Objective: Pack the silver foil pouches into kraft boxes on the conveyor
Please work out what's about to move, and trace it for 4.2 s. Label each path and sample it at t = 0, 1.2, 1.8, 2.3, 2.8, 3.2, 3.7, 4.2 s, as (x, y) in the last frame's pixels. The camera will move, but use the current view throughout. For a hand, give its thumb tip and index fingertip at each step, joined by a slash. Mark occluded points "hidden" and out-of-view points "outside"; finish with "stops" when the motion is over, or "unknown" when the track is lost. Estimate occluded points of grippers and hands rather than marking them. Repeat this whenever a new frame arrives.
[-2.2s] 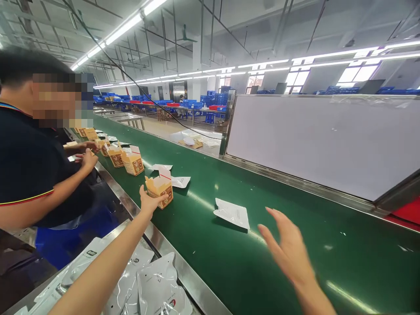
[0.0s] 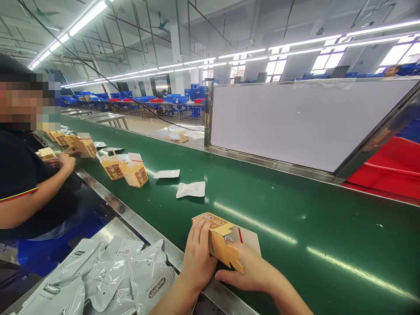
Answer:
kraft box: (135, 171) (145, 179) (172, 192) (201, 219) (291, 232) (337, 239) hidden hidden
silver foil pouch: (191, 189) (191, 189) (204, 180) (200, 205) hidden hidden hidden hidden
kraft box: (112, 166) (112, 166) (112, 166) (112, 166) (112, 166) (112, 166) (138, 175) (161, 208)
silver foil pouch: (167, 174) (167, 174) (167, 174) (167, 174) (167, 174) (167, 174) (205, 193) (210, 217)
left hand: (211, 244)/(211, 222) (154, 190)/(124, 185) (174, 207)/(164, 191) (198, 231)/(194, 207) (209, 242)/(207, 227) (141, 193)/(117, 188) (157, 196)/(146, 183) (190, 227)/(182, 204)

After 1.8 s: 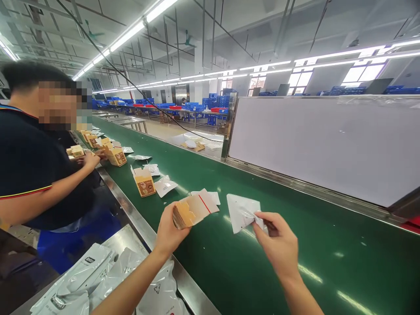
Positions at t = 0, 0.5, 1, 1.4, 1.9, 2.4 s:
kraft box: (192, 210) hidden (387, 313) (418, 313) hidden hidden
silver foil pouch: (243, 213) (247, 258) hidden hidden hidden hidden
kraft box: (144, 182) (144, 182) (144, 182) (144, 182) (162, 192) (215, 279)
silver foil pouch: (210, 197) (210, 197) (210, 197) (210, 197) (229, 215) (266, 271)
left hand: (189, 223)/(180, 203) (216, 260)/(214, 231) (229, 277)/(226, 256) (156, 201)/(133, 192) (171, 207)/(161, 191) (207, 253)/(200, 223)
right hand: (255, 221)/(254, 215) (248, 282)/(225, 264) unknown

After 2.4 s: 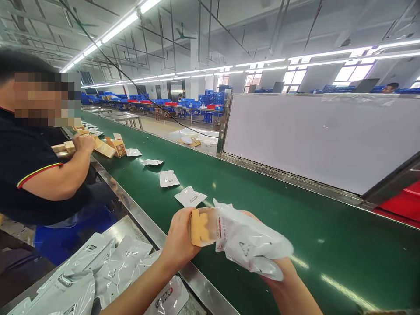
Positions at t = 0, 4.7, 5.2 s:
kraft box: hidden (105, 177) (128, 172)
left hand: (202, 237)/(196, 211) outside (128, 175)/(115, 170)
right hand: (244, 235)/(230, 219) (201, 198)/(200, 188) (211, 202)/(206, 198)

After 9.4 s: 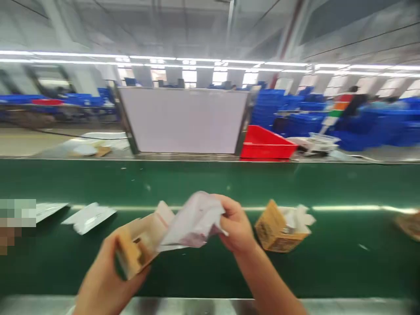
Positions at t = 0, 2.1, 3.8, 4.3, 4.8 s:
kraft box: hidden (25, 250) (159, 248) hidden hidden
silver foil pouch: (47, 211) (47, 211) (47, 211) (47, 211) (129, 230)
left hand: (149, 248)/(134, 230) (43, 257)/outside (150, 281)/(143, 241) (30, 290)/(15, 295) unknown

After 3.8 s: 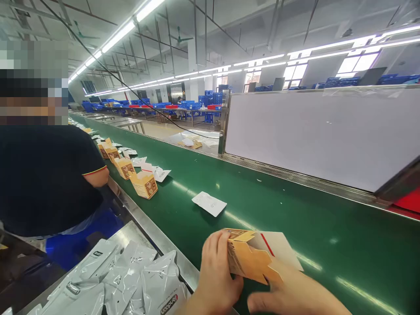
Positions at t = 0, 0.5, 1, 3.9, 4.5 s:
silver foil pouch: (209, 204) (209, 204) (217, 215) hidden hidden
kraft box: (125, 167) (125, 167) (125, 167) (157, 189) (178, 227)
silver foil pouch: (159, 174) (159, 174) (159, 174) (182, 175) (184, 220)
left hand: (233, 275)/(233, 235) (168, 217)/(162, 215) unknown

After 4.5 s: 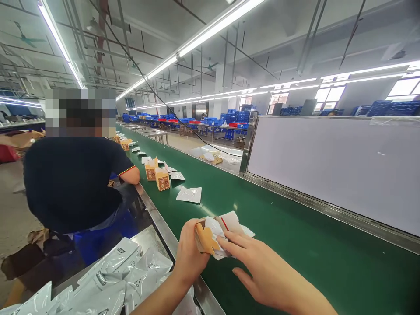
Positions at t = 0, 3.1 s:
kraft box: (162, 179) (212, 213)
silver foil pouch: (189, 194) (264, 234)
left hand: (207, 245)/(202, 223) (206, 230)/(201, 206)
right hand: (239, 266)/(216, 242) (279, 251)/(279, 248)

